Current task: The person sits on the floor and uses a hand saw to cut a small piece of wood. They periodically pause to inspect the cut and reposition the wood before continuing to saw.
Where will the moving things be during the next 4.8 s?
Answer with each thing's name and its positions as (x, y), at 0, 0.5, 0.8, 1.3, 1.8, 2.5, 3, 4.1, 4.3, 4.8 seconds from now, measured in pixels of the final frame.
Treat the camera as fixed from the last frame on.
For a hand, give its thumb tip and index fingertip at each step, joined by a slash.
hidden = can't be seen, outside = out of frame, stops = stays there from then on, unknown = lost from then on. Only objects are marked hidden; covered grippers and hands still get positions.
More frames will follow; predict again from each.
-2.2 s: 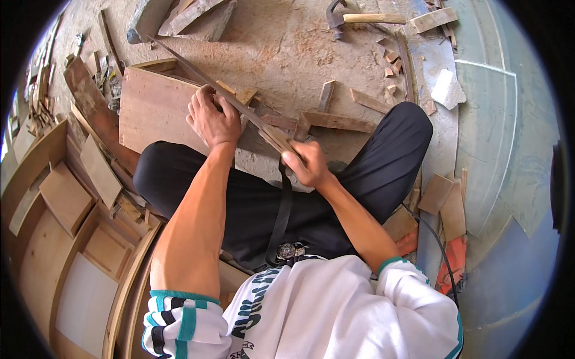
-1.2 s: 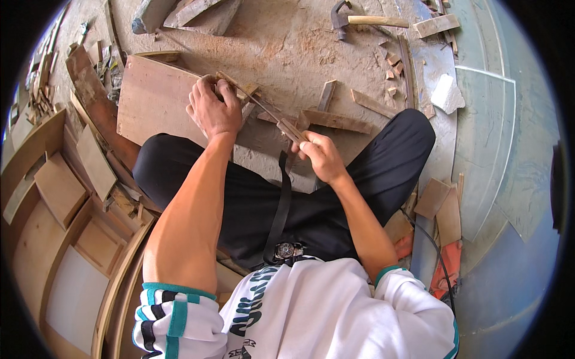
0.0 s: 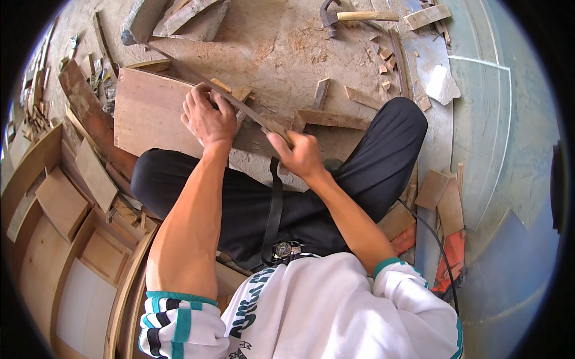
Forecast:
hand saw with wooden handle: (234, 101) (232, 102) (220, 92) (249, 72) (226, 93) (211, 88) (202, 86) (221, 69) (200, 79) (190, 87)
left hand: (216, 91)/(208, 88) (215, 91)/(207, 88) (213, 88)/(206, 86) (205, 79)/(202, 81) (205, 82)/(201, 84) (207, 88)/(206, 93) (208, 90)/(205, 93) (207, 88)/(206, 93) (207, 89)/(204, 92) (216, 93)/(202, 94)
right hand: (265, 135)/(276, 137) (267, 140)/(279, 146) (255, 128)/(267, 135) (283, 119)/(289, 141) (266, 134)/(284, 145) (254, 126)/(267, 131) (252, 123)/(266, 129) (268, 109)/(285, 132) (248, 112)/(272, 128) (241, 120)/(264, 130)

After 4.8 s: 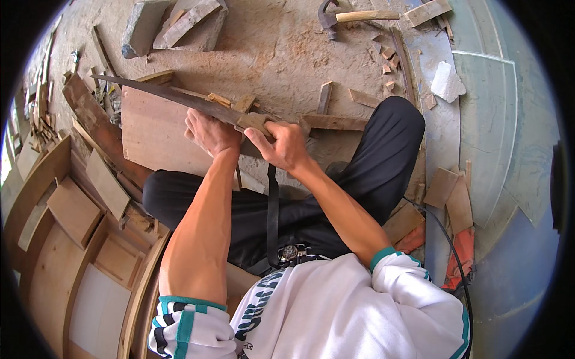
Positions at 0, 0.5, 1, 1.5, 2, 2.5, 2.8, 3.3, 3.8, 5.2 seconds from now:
hand saw with wooden handle: (193, 102) (226, 108) (218, 104) (195, 98) (197, 100) (250, 113) (201, 100) (197, 102) (197, 102) (226, 109)
left hand: (219, 104)/(206, 105) (212, 102)/(201, 103) (214, 102)/(205, 103) (211, 102)/(207, 103) (212, 102)/(203, 105) (205, 101)/(203, 103) (208, 101)/(203, 103) (212, 102)/(200, 103) stops
right hand: (245, 132)/(268, 139) (267, 139)/(287, 151) (263, 135)/(284, 147) (254, 129)/(278, 139) (250, 127)/(276, 137) (280, 133)/(299, 143) (258, 126)/(285, 136) (254, 128)/(283, 136) (253, 125)/(280, 133) (276, 139)/(302, 151)

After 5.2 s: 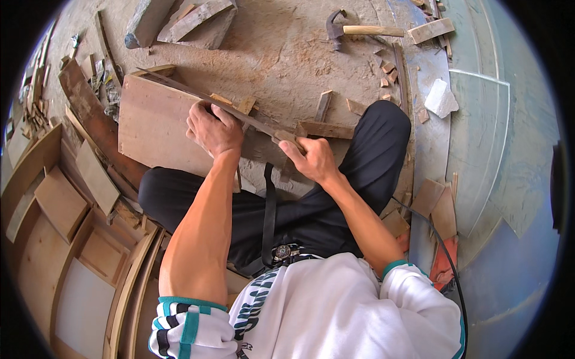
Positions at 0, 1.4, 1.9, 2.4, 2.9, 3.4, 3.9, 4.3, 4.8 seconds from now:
hand saw with wooden handle: (230, 110) (227, 109) (231, 108) (201, 96) (241, 116) (206, 97) (224, 106) (245, 109) (198, 97)
right hand: (277, 144)/(300, 157) (270, 140)/(288, 148) (276, 142)/(287, 143) (258, 130)/(280, 138) (275, 142)/(286, 144) (258, 130)/(276, 135) (267, 136)/(279, 138) (280, 137)/(303, 149) (254, 127)/(282, 135)

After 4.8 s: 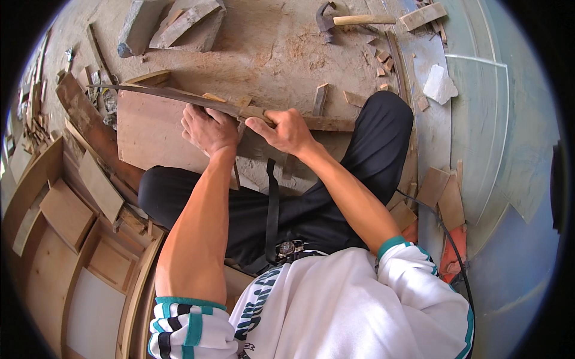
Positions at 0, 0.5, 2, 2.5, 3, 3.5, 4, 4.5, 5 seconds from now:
hand saw with wooden handle: (192, 100) (194, 100) (184, 103) (214, 102) (201, 100) (206, 100) (222, 104) (216, 104) (194, 99)
right hand: (250, 125)/(279, 131) (248, 126)/(275, 130) (247, 121)/(272, 125) (264, 130)/(280, 133) (249, 124)/(274, 128) (255, 127)/(268, 125) (270, 131)/(286, 136) (268, 130)/(289, 135) (250, 122)/(275, 127)

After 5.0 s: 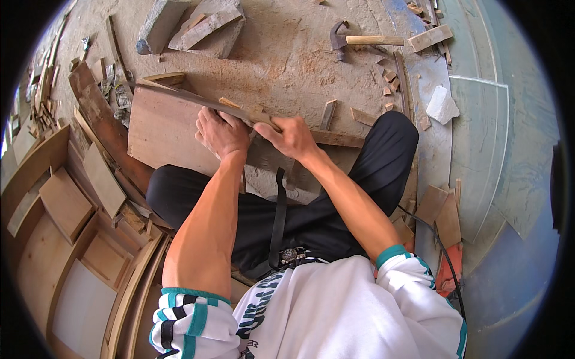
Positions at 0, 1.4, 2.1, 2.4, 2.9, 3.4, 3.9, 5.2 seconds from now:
hand saw with wooden handle: (208, 103) (228, 111) (236, 111) (225, 108) (232, 110) (203, 100) (231, 109) (283, 55)
narrow wooden strip: (230, 103) (226, 104) (226, 102) (227, 103) (226, 102) (226, 102) (229, 104) (214, 96)
left hand: (223, 108)/(215, 106) (219, 107)/(212, 105) (218, 106)/(211, 104) (219, 107)/(211, 104) (219, 104)/(212, 102) (219, 106)/(213, 105) (219, 105)/(213, 105) (223, 89)/(208, 92)
right hand: (261, 130)/(283, 137) (268, 136)/(284, 139) (280, 141)/(296, 148) (269, 138)/(286, 145) (275, 139)/(289, 144) (258, 129)/(278, 137) (274, 139)/(293, 148) (296, 87)/(309, 106)

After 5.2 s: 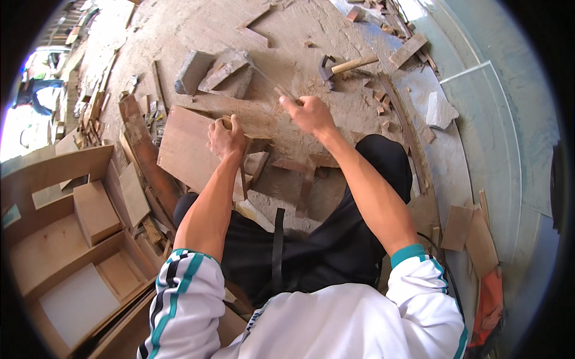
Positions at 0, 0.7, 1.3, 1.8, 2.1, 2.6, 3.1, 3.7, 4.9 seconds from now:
hand saw with wooden handle: (268, 79) (275, 80) (277, 84) (273, 91) (274, 93) (267, 95) (266, 102) (243, 144) (254, 151)
narrow wooden strip: (228, 123) (245, 174) (236, 116) (237, 123) (243, 125) (234, 133) (231, 135) (239, 126) (238, 128)
left hand: (234, 116)/(225, 121) (223, 125)/(234, 122) (247, 120)/(232, 117) (243, 118)/(239, 115) (240, 116)/(238, 116) (240, 135)/(228, 125) (239, 135)/(228, 126) (235, 129)/(230, 120) (233, 132)/(229, 124)
right hand: (280, 102)/(297, 121) (302, 109)/(319, 123) (302, 114)/(319, 125) (300, 116)/(319, 127) (300, 119)/(321, 129) (298, 121)/(320, 131) (298, 129)/(319, 140) (270, 176)/(293, 188) (279, 187)/(301, 199)

